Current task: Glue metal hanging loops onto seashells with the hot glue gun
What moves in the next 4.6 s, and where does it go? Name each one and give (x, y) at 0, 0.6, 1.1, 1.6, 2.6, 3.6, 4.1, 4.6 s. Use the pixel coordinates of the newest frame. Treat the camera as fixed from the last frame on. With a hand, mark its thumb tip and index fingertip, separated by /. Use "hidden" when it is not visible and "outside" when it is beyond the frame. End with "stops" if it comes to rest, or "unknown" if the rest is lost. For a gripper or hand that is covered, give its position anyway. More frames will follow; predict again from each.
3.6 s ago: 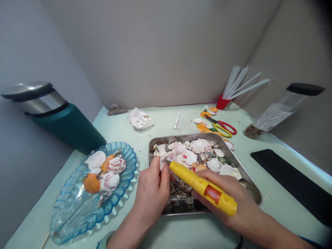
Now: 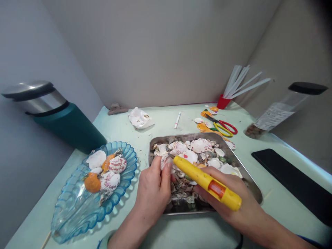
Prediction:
yellow hot glue gun: (206, 181) (205, 183) (205, 182) (205, 182) (206, 182) (203, 185) (245, 153) (223, 162)
white and pink scallop shell: (167, 161) (166, 161) (166, 161) (166, 161) (167, 162) (168, 166) (167, 161) (178, 168)
left hand: (169, 163)/(169, 174) (169, 163)/(170, 174) (170, 164)/(170, 174) (169, 164)/(170, 174) (170, 164)/(169, 174) (168, 170)/(170, 177) (168, 164)/(166, 177) (179, 172)/(180, 170)
right hand: (197, 189)/(194, 179) (199, 188)/(193, 180) (197, 187)/(194, 180) (198, 188)/(193, 181) (198, 188)/(195, 181) (197, 191)/(193, 186) (218, 162)/(216, 158) (204, 170)/(202, 163)

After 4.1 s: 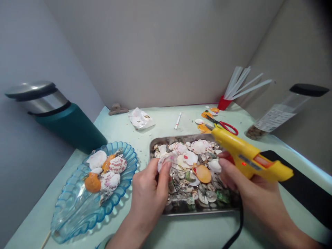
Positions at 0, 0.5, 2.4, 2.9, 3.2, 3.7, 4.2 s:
yellow hot glue gun: (246, 154) (224, 163) (230, 159) stops
white and pink scallop shell: (167, 161) (178, 169) (183, 173) stops
left hand: (168, 164)/(167, 177) (179, 172)/(180, 171) (199, 233)/(213, 226) (197, 190)/(204, 183) (196, 189)/(202, 185) (175, 170)/(191, 207) (197, 190)/(204, 191)
right hand: (218, 163)/(217, 159) (205, 171)/(202, 163) (207, 167)/(205, 162) (209, 169)/(205, 162) stops

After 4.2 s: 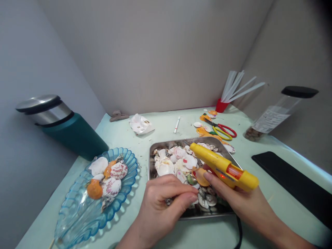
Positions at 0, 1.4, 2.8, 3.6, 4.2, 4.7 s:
yellow hot glue gun: (223, 165) (221, 165) (220, 165) (222, 164) (219, 167) (217, 169)
white and pink scallop shell: (181, 177) (180, 179) (191, 181) (193, 180) (192, 186) (191, 189)
left hand: (193, 195)/(200, 195) (181, 188)/(176, 172) (186, 179)/(181, 185) (186, 179)/(183, 174) (187, 181)/(182, 170) (190, 183)/(183, 178)
right hand: (205, 173)/(202, 168) (203, 173)/(201, 168) (202, 178)/(203, 172) (202, 175)/(203, 169) (201, 181)/(199, 173) (201, 181)/(200, 176)

